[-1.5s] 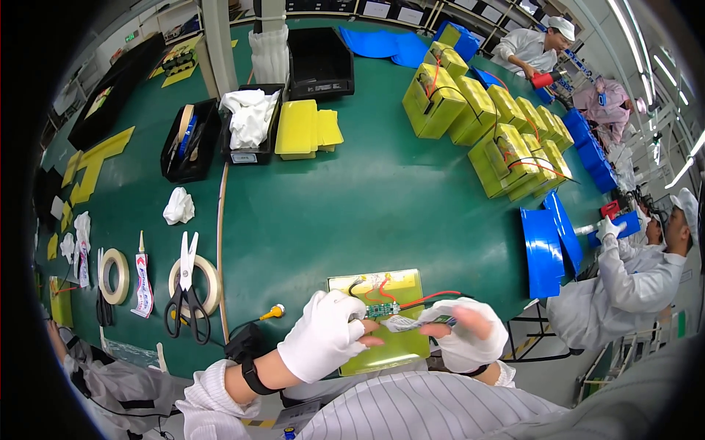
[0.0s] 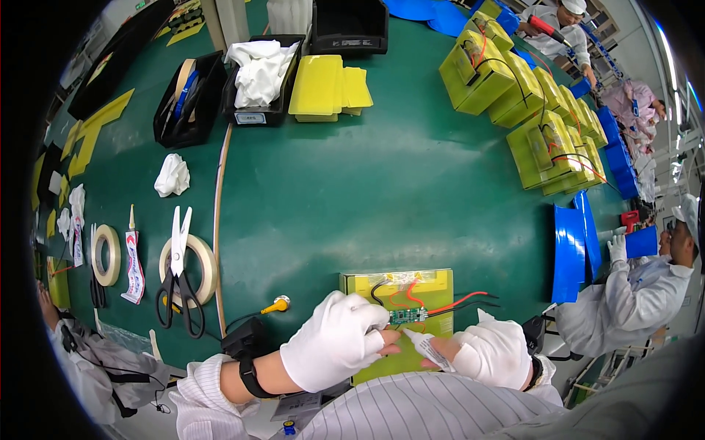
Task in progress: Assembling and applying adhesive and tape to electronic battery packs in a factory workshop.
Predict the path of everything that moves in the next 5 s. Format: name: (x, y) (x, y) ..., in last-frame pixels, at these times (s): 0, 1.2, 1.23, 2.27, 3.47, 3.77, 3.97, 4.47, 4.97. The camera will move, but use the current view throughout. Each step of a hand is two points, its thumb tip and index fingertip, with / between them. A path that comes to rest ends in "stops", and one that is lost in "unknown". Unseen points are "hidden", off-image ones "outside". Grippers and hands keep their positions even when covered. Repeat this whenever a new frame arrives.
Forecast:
right hand: (448, 358)/(433, 332) (451, 356)/(434, 334) (451, 356)/(434, 334) (452, 358)/(431, 340) (456, 358)/(440, 335) (452, 358)/(436, 333) (454, 359)/(434, 335) (446, 362)/(438, 349) (449, 358)/(431, 342)

